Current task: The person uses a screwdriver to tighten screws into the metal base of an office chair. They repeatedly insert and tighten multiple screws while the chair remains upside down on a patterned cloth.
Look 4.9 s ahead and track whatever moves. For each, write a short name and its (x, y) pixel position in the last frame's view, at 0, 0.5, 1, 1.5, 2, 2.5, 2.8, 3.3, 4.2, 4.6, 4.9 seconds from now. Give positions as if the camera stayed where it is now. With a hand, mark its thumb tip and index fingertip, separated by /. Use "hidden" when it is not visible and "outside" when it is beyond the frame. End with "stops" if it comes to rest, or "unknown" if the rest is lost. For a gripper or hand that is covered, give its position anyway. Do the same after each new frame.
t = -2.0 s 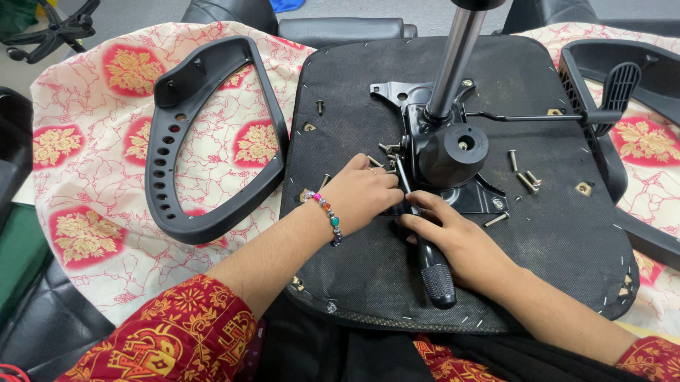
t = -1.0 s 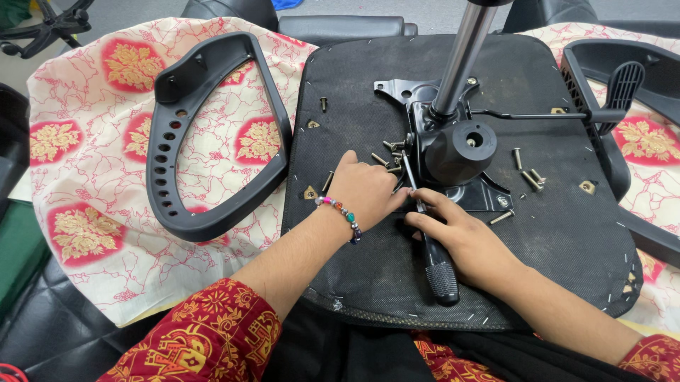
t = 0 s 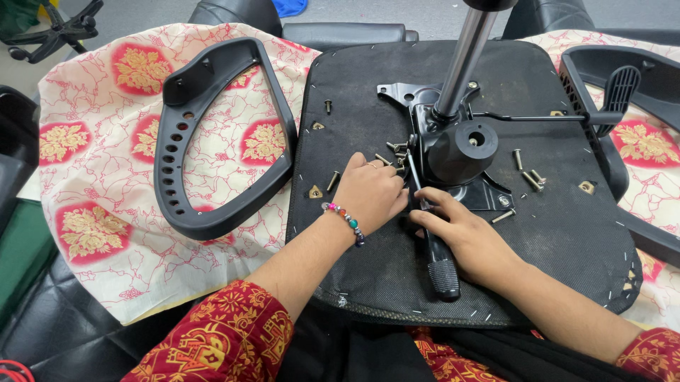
black-handled screwdriver: (432, 231) (439, 228) (440, 228) (460, 229) (609, 215) (661, 180) (649, 172) (589, 149) (605, 148) (602, 145) (599, 135)
silver screw: (397, 198) (398, 197) hidden hidden hidden (376, 188) stops
left hand: (407, 191)/(392, 192) (396, 202)/(399, 198) (398, 179)/(391, 173) (387, 171)/(385, 163) (389, 151)/(381, 141) (463, 181)/(456, 185) (499, 213)/(503, 192) (504, 207)/(519, 192) (505, 187)/(509, 186) (514, 163)/(517, 163) (525, 159)/(535, 134)
right hand: (436, 239)/(412, 217) (436, 236)/(417, 211) (430, 231)/(418, 210) (432, 225)/(430, 200) (575, 194)/(554, 190) (588, 178)/(604, 168) (575, 176)/(595, 165) (553, 166)/(571, 148) (574, 162)/(590, 148) (572, 159)/(591, 140) (567, 150)/(586, 130)

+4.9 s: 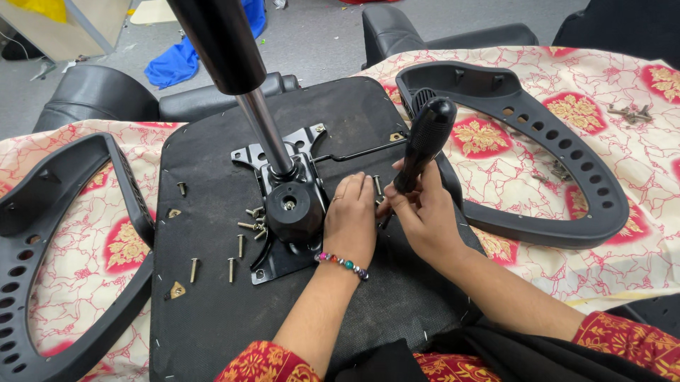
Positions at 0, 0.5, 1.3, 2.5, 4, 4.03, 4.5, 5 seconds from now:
black-handled screwdriver: (411, 170) (394, 181) (372, 195) (364, 185) (363, 190) (365, 190) (362, 195) (379, 188)
left hand: (368, 200)/(367, 176) (372, 235)/(371, 222) (373, 239)/(365, 227) (373, 237)/(363, 222) (375, 245)/(360, 229) (375, 244)/(361, 228) (372, 243)/(362, 228) (380, 247)/(367, 223)
right hand: (391, 190)/(401, 167) (376, 201)/(383, 174) (358, 216)/(368, 187) (394, 155)/(354, 189) (379, 180)/(352, 196) (382, 178)/(353, 196) (377, 180)/(345, 202) (400, 166)/(365, 189)

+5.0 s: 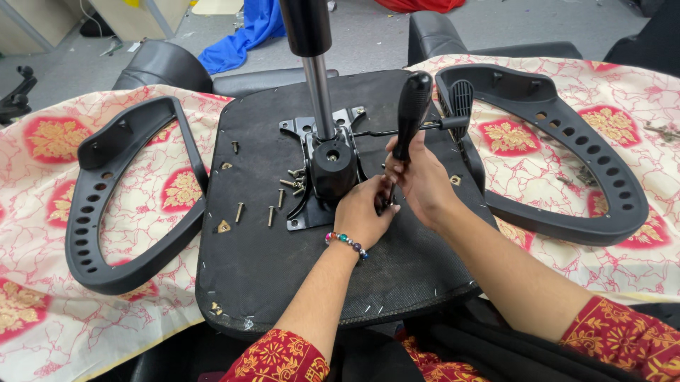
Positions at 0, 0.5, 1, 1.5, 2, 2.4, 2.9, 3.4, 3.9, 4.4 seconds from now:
black-handled screwdriver: (403, 145) (412, 174) (409, 183) stops
left hand: (395, 209)/(387, 186) (387, 204)/(387, 191) (389, 203)/(387, 192) (377, 207)/(383, 177) (371, 197)/(378, 187) (369, 198)/(376, 186) (371, 195)/(375, 179) stops
right hand: (424, 127)/(390, 147) (413, 185)/(424, 174) (403, 188)/(412, 171) (386, 203)/(388, 194) (393, 201)/(390, 197) (384, 201)/(392, 195) (384, 204)/(396, 198) (387, 200)/(398, 195) (387, 198)/(384, 190) (385, 197)/(383, 192)

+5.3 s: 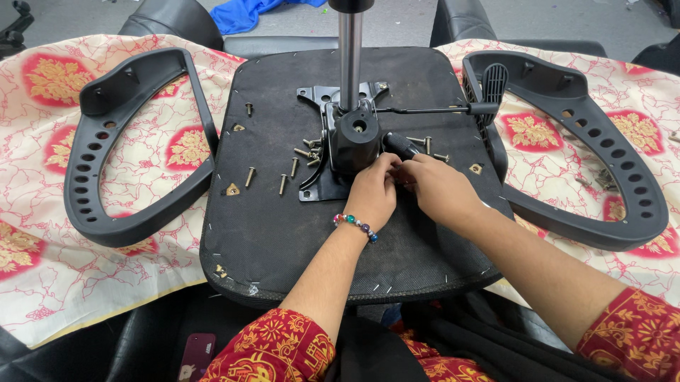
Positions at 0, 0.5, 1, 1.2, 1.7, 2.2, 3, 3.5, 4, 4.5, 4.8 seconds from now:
black-handled screwdriver: (430, 167) (438, 172) (437, 148) (433, 140) (467, 133) (438, 141) (433, 136) (443, 172) stops
left hand: (389, 177)/(399, 162) (403, 186)/(410, 181) (407, 183)/(411, 180) (407, 184)/(410, 184) (409, 187)/(411, 184) (408, 187)/(407, 183) (414, 190)/(404, 185) (407, 186)/(412, 182) (407, 186)/(409, 179) (404, 184)/(406, 179) (413, 184)/(406, 178)
right hand: (412, 184)/(404, 174) (439, 189)/(453, 171) (445, 161)/(433, 165) (432, 165)/(422, 161) (435, 150)/(440, 146) (417, 162)/(423, 156) (413, 139)/(418, 137) (432, 178)/(443, 168) (423, 177)/(440, 168) (413, 191)/(416, 174) (421, 186)/(425, 175)

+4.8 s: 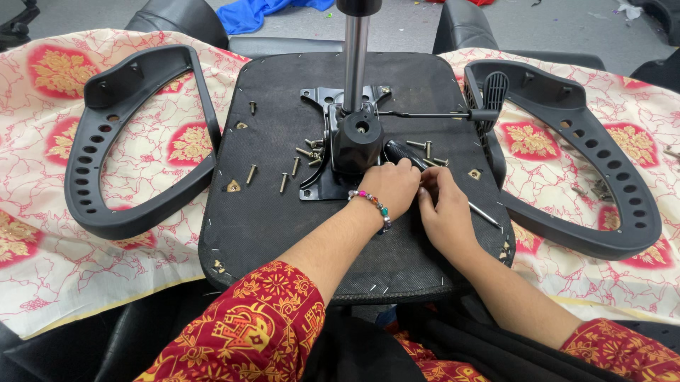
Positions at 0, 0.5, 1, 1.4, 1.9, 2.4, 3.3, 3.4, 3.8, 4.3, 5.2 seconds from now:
left hand: (412, 186)/(406, 179) (407, 184)/(411, 180) (409, 186)/(402, 182) (402, 194)/(398, 187) (390, 195)/(383, 174) (394, 195)/(391, 180) (393, 192)/(390, 178) (392, 192)/(390, 178) (391, 194)/(391, 177) (394, 196)/(387, 170) (393, 196)/(389, 177)
right hand: (421, 188)/(424, 176) (427, 185)/(430, 175) (422, 189)/(422, 182) (409, 190)/(412, 184) (403, 187)/(402, 181) (404, 187)/(403, 173) (405, 186)/(421, 185) (402, 185)/(413, 179) (404, 190)/(414, 183) (399, 181)/(393, 173) (408, 176)/(411, 171)

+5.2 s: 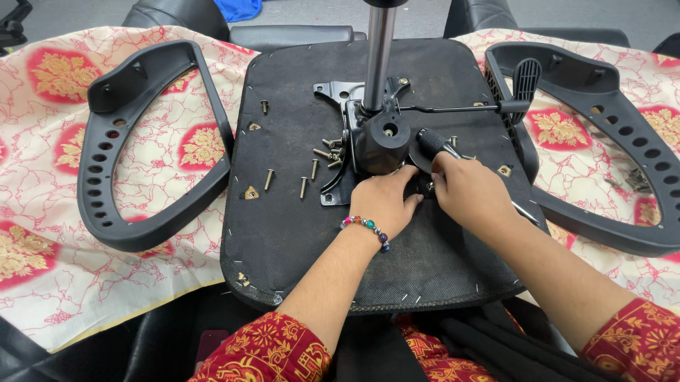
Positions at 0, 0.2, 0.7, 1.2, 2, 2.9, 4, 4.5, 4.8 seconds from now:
right hand: (435, 176)/(438, 171) (430, 186)/(431, 178) (431, 190)/(442, 182) (429, 182)/(436, 177) (428, 182)/(429, 178) (428, 187)/(426, 180) (435, 186)/(423, 180) (433, 196)/(422, 186) (429, 184)/(438, 173)

